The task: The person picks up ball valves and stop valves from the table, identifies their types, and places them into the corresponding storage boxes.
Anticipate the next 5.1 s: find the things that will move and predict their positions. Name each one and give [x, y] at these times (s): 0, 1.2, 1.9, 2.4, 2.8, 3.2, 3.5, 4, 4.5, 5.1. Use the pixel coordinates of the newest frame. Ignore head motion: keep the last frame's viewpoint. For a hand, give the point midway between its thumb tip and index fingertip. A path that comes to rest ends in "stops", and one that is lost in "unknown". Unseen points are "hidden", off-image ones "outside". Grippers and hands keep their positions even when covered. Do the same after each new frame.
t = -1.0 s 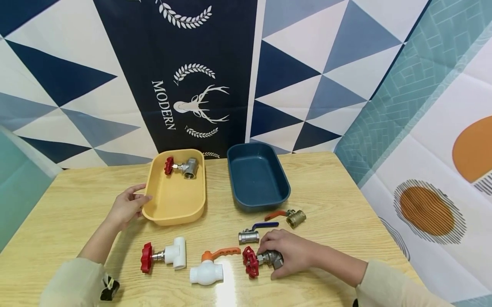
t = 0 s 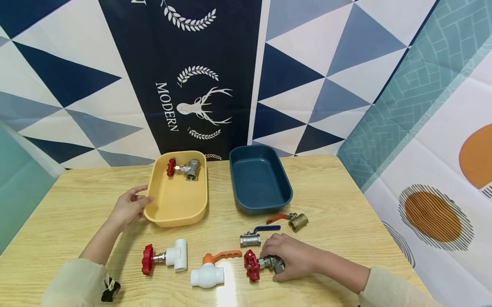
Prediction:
metal stop valve with red handwheel: [264, 263] [264, 264] [254, 261] [250, 256] [248, 251] [246, 248] [244, 243] [241, 236] [236, 229] [234, 219]
right hand: [274, 269] [272, 270] [263, 266] [258, 261] [257, 257] [255, 255] [254, 250] [250, 243] [246, 235] [243, 226]

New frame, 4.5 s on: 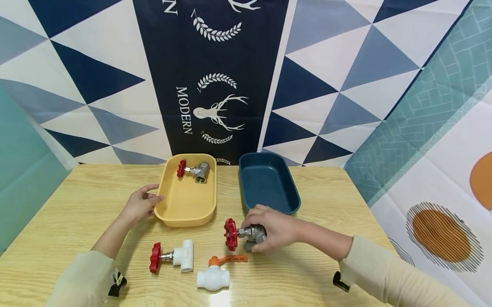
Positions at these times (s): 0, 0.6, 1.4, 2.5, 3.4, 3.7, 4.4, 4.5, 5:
metal stop valve with red handwheel: [246, 233] [245, 223] [242, 219] [231, 207] [228, 200] [226, 199] [223, 194] [222, 194] [217, 192]
right hand: [255, 240] [253, 230] [250, 227] [240, 214] [236, 207] [235, 204] [231, 201] [230, 200] [226, 197]

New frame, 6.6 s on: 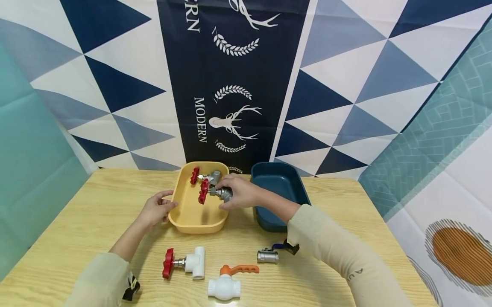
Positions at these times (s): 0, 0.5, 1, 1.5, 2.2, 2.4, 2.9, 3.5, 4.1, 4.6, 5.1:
metal stop valve with red handwheel: [216, 193] [212, 190] [209, 190] [208, 189] [205, 190] [204, 191] [201, 192] [201, 192] [200, 194] [197, 193] [195, 194]
right hand: [225, 198] [220, 196] [218, 196] [217, 196] [214, 197] [213, 197] [212, 198] [211, 198] [210, 199] [207, 199] [205, 200]

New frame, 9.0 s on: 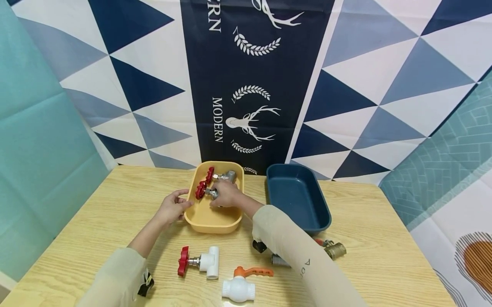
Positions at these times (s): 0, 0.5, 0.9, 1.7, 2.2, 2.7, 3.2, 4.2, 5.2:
right hand: [219, 199] [220, 200] [221, 200] [222, 199] [222, 198] [221, 193] [220, 189] [214, 196] [212, 216]

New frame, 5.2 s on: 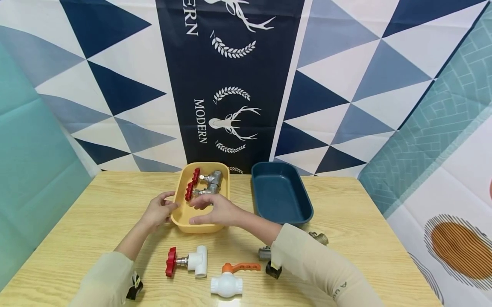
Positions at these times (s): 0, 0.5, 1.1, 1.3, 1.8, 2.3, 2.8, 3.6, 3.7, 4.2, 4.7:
right hand: [197, 214] [194, 226] [192, 241] [192, 245] [190, 253] [189, 257] [188, 260] [190, 268] stops

